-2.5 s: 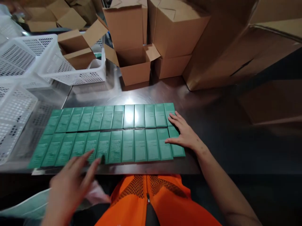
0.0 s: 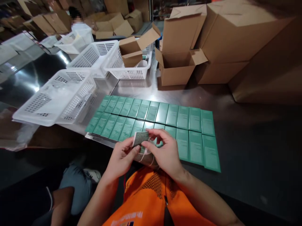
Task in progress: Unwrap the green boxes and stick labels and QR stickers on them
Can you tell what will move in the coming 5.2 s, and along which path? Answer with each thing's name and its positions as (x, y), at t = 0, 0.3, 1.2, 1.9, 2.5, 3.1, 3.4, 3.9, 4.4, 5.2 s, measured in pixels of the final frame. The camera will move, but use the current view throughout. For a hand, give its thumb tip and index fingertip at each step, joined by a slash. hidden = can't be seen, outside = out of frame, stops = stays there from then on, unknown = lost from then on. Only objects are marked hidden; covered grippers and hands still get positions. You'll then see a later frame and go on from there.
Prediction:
sheet of green labels: (145, 154) (140, 152) (130, 164) (141, 168) (132, 147) (135, 148) (136, 149) (115, 168) (146, 184) (146, 183)
green label sticker: (141, 138) (138, 139) (158, 139) (157, 141) (159, 138) stops
green label sticker: hidden hidden hidden hidden hidden (146, 149) (147, 148) (175, 154) (169, 142) (169, 144)
left hand: (142, 145)/(146, 139) (137, 145)/(140, 134) (154, 145)/(151, 148) (154, 144)/(149, 151) (109, 118)/(113, 129) (122, 143)/(118, 136) (123, 141)/(119, 141) (130, 134)/(130, 135) (167, 149)/(161, 157) (169, 152)/(163, 159)
right hand: (144, 140)/(146, 131) (144, 142)/(143, 140) (162, 131)/(164, 133) (160, 132)/(162, 134) (139, 172)/(143, 141) (151, 144)/(149, 140) (156, 143)/(154, 140) (184, 148)/(185, 148) (173, 135)/(174, 135) (173, 134)/(174, 137)

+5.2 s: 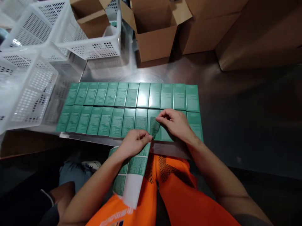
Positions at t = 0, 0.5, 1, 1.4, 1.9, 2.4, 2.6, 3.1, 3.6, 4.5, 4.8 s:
sheet of green labels: (131, 173) (134, 180) (134, 177) (135, 176) (135, 176) (129, 139) (128, 140) (123, 140) (120, 140) (127, 139) (128, 139)
green label sticker: hidden hidden hidden hidden hidden (133, 131) (135, 128) (151, 119) (143, 94) (145, 98) (145, 99)
left hand: (153, 136)/(148, 144) (153, 136)/(147, 145) (152, 133)/(147, 144) (150, 134)/(147, 144) (149, 135)/(144, 145) (99, 111)/(110, 107) (109, 116)/(115, 112) unknown
right hand: (157, 117)/(158, 119) (157, 116)/(159, 119) (154, 118)/(157, 119) (155, 118)/(157, 120) (157, 117)/(161, 102) (139, 133)/(140, 127) (142, 127)/(141, 122) (163, 118)/(161, 119) (144, 83)/(147, 85) (144, 89)/(147, 89) (145, 90)/(151, 77)

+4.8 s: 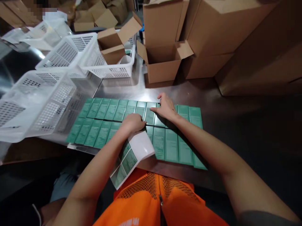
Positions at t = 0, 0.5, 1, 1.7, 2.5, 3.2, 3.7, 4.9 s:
sheet of green labels: (132, 156) (134, 152) (137, 160) (115, 152) (133, 145) (134, 144) (133, 146) (131, 150)
green label sticker: hidden hidden (150, 131) (158, 165) (161, 116) (159, 118) (159, 117) (161, 118)
left hand: (146, 122)/(141, 125) (116, 108)/(117, 112) (132, 126)/(135, 121) (115, 118)/(113, 120) (160, 120)/(155, 126) (158, 122)/(153, 126) (154, 120)/(151, 123) (114, 154)/(110, 144)
right hand: (151, 108)/(157, 98) (140, 152)/(156, 135) (141, 129)/(141, 128) (170, 165)/(170, 165) (164, 106)/(165, 107) (162, 108)/(164, 110) (165, 106)/(169, 100) (155, 153)/(151, 152)

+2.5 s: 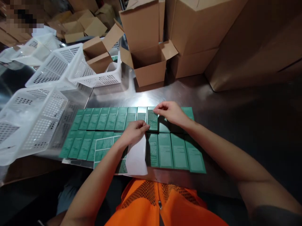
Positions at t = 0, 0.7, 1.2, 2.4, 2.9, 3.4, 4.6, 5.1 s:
sheet of green labels: (124, 155) (126, 153) (124, 156) (115, 164) (112, 172) (130, 213) (147, 212) (140, 176)
green label sticker: hidden hidden hidden (126, 182) outside (174, 161) (166, 156) (169, 155)
left hand: (150, 125)/(146, 132) (150, 127)/(144, 132) (145, 126)/(142, 129) (99, 170)/(94, 160) (97, 159)/(92, 156) (158, 161)/(158, 158) (160, 163)/(158, 172) (127, 139)/(129, 146)
right hand: (153, 110)/(154, 111) (153, 112)/(155, 113) (156, 110)/(160, 103) (141, 164)/(136, 165) outside (176, 153)/(176, 147) (164, 144)/(166, 141) (158, 170)/(160, 156)

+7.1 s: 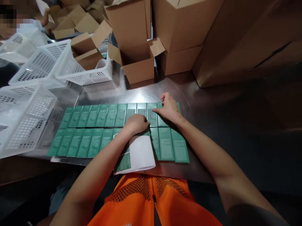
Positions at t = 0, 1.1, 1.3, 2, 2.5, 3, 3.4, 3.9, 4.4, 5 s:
sheet of green labels: (135, 153) (128, 148) (120, 151) (140, 156) (146, 151) (151, 154) (150, 157) (149, 150) stops
green label sticker: hidden (120, 158) (126, 198) (163, 117) stops
left hand: (148, 123)/(146, 125) (121, 134)/(120, 122) (109, 127)/(110, 118) (160, 122)/(155, 130) (160, 121)/(156, 128) (163, 122)/(161, 127) (162, 123)/(160, 128) (161, 118)/(156, 125) stops
right hand: (153, 109)/(158, 100) (124, 173)/(122, 174) (137, 200)/(138, 203) (167, 108)/(167, 109) (164, 108)/(164, 109) (166, 108)/(168, 108) (169, 109)/(170, 109) (166, 105)/(168, 99) (165, 108)/(169, 101) (164, 109)/(168, 102)

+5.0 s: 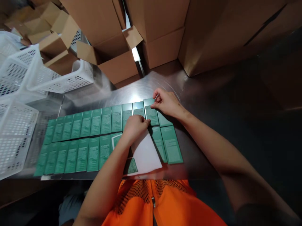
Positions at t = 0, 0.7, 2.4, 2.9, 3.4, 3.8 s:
sheet of green labels: (139, 154) hidden hidden (127, 173) (94, 169) outside
green label sticker: hidden hidden hidden (147, 157) outside (156, 159)
right hand: (151, 107)/(153, 100) (146, 118)/(150, 106) (144, 171)/(153, 129) (150, 147)/(154, 138) unknown

